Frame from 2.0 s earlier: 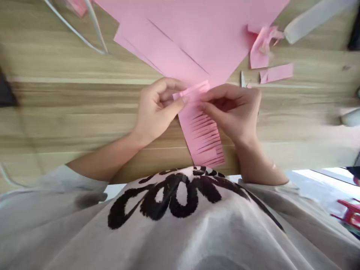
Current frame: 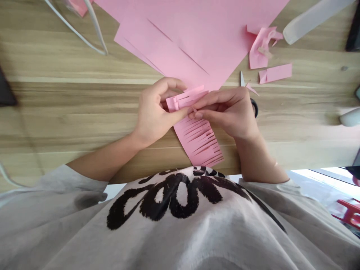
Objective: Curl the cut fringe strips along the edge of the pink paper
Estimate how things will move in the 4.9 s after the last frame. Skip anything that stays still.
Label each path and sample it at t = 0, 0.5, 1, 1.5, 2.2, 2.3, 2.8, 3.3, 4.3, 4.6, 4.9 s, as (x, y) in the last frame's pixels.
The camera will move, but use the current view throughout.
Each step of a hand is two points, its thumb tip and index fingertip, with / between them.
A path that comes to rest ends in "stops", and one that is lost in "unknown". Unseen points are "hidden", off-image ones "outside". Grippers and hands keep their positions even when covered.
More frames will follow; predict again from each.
left hand: (199, 108)/(187, 90) (197, 111)/(188, 92) (199, 112)/(188, 92) (198, 111)/(188, 92) (194, 109)/(187, 91) (194, 110)/(188, 93) stops
right hand: (193, 117)/(194, 109) (193, 115)/(196, 111) (193, 113)/(196, 107) (195, 112)/(198, 106) (196, 113)/(197, 106) (195, 114)/(197, 107) (192, 114)/(195, 109) (195, 109)/(194, 107) (194, 112)/(196, 107) (192, 115)/(198, 110) (194, 113)/(196, 107)

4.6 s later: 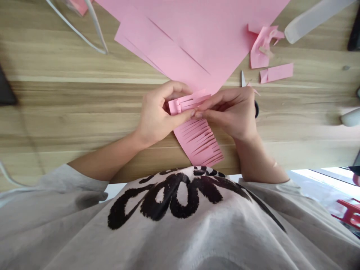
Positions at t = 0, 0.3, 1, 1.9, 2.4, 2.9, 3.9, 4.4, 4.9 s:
left hand: (198, 112)/(191, 97) (198, 109)/(190, 95) (198, 118)/(193, 99) (198, 120)/(196, 100) (196, 111)/(190, 96) (196, 112)/(192, 97) stops
right hand: (193, 115)/(199, 110) (195, 113)/(197, 106) (192, 120)/(202, 114) (193, 124)/(205, 114) (197, 110)/(199, 102) (196, 113)/(202, 106) (196, 114)/(199, 107) (196, 114)/(197, 111) (192, 117)/(195, 107)

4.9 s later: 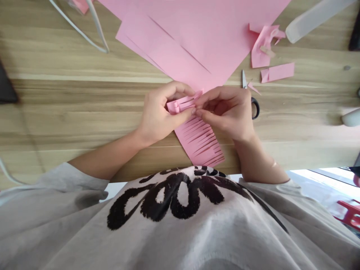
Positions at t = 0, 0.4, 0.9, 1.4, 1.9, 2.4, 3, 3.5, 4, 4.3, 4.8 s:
right hand: (193, 116)/(196, 106) (192, 119)/(197, 110) (199, 115)/(201, 112) (196, 112)/(199, 109) (198, 111)/(199, 107) (192, 112)/(200, 108) (195, 112)/(201, 107) (195, 116)/(203, 109) (196, 113)/(200, 108) (196, 112)/(199, 106) (196, 112)/(199, 104)

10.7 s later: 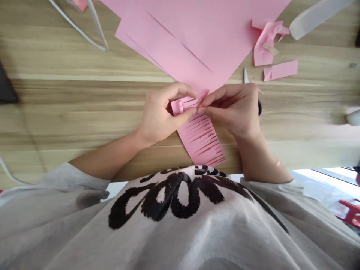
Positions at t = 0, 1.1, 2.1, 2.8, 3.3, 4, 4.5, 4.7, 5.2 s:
right hand: (195, 112)/(204, 107) (197, 109)/(200, 105) (198, 109)/(201, 106) (201, 107)/(200, 106) (198, 109)/(201, 107) (198, 108)/(201, 105) (196, 109)/(202, 105) (197, 108)/(199, 104) (200, 105)/(201, 104)

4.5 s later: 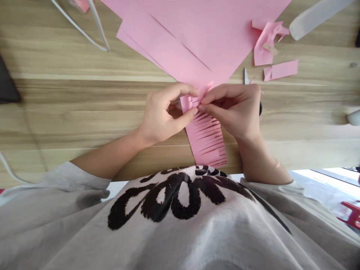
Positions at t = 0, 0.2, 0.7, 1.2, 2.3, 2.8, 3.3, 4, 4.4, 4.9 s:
fringed pink paper strip: (204, 126) (204, 126) (204, 127) (206, 126) (207, 127) (209, 130) (210, 134) (211, 135) (212, 140) (213, 146)
left hand: (197, 110)/(197, 97) (196, 108)/(196, 96) (198, 109)/(198, 97) (197, 112)/(200, 99) (197, 114)/(202, 102) (199, 120)/(205, 105) (201, 125)/(209, 110) (206, 122)/(211, 112) (199, 97)/(199, 100) (203, 110)/(196, 99)
right hand: (197, 108)/(202, 105) (198, 108)/(200, 104) (201, 105)/(202, 103) (199, 108)/(203, 105) (198, 108)/(202, 106) (192, 112)/(209, 110) (187, 118)/(210, 110) (185, 122)/(205, 104) (190, 127)/(208, 79) (227, 94)/(226, 103)

